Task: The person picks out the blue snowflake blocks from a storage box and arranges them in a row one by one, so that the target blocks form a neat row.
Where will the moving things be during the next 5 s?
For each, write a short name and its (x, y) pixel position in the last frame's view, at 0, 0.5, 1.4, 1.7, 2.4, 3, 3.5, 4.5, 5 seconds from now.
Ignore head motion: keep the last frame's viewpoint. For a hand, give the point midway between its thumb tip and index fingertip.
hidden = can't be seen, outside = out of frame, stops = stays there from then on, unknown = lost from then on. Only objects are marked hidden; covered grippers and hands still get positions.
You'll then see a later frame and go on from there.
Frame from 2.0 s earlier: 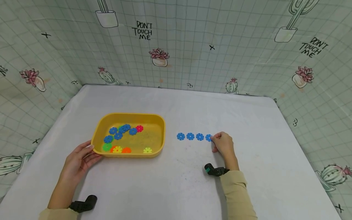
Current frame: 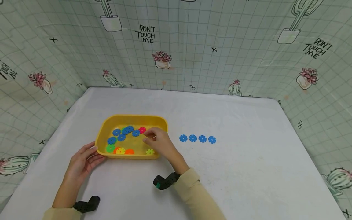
blue snowflake block: (136, 133) (136, 133) (136, 133) (136, 133) (136, 136) (136, 136) (135, 136) (191, 138) (213, 139)
right hand: (146, 137) (136, 135) (138, 132) (139, 132) (140, 133) (141, 131) (141, 136) (194, 138) (216, 139)

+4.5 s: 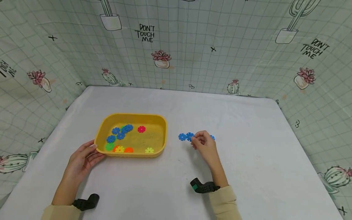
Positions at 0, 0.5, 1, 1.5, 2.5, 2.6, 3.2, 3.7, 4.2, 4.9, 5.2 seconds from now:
blue snowflake block: (190, 137) (211, 138) (222, 139) stops
right hand: (193, 137) (215, 138) (225, 138) (225, 138) (223, 139) (223, 139) (223, 139) (214, 130) (169, 128) (128, 138) (127, 138)

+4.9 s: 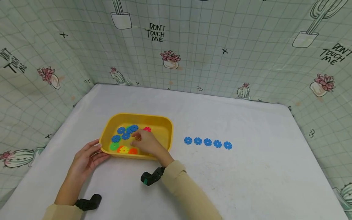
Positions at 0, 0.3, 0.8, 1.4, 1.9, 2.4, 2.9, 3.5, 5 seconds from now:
blue snowflake block: (134, 128) (134, 128) (134, 129) (131, 133) (130, 136) (129, 138) (129, 133) (153, 141) (235, 144)
right hand: (134, 139) (132, 138) (137, 131) (133, 131) (133, 135) (135, 136) (134, 132) (158, 140) (238, 143)

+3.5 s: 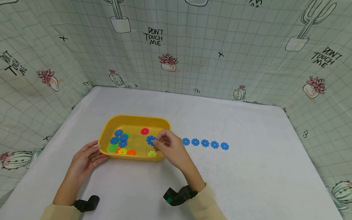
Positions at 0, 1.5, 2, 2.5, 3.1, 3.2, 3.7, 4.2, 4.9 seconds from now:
blue snowflake block: (152, 141) (232, 144) (237, 146) stops
right hand: (157, 141) (235, 143) (240, 146) (239, 147) (238, 148) (238, 148) (239, 147) (237, 145) (198, 138)

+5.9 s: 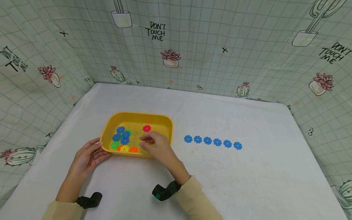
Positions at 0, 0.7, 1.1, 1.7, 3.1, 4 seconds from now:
right hand: (143, 141) (125, 140) (126, 137) (128, 136) (128, 135) (137, 134)

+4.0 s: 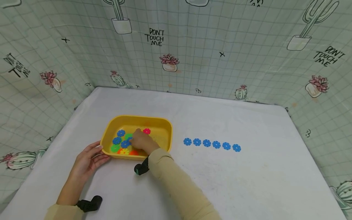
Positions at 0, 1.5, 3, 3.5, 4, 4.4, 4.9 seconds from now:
blue snowflake block: (130, 141) (176, 135) (236, 148) (247, 149) stops
right hand: (136, 137) (180, 135) (240, 147) (251, 149) stops

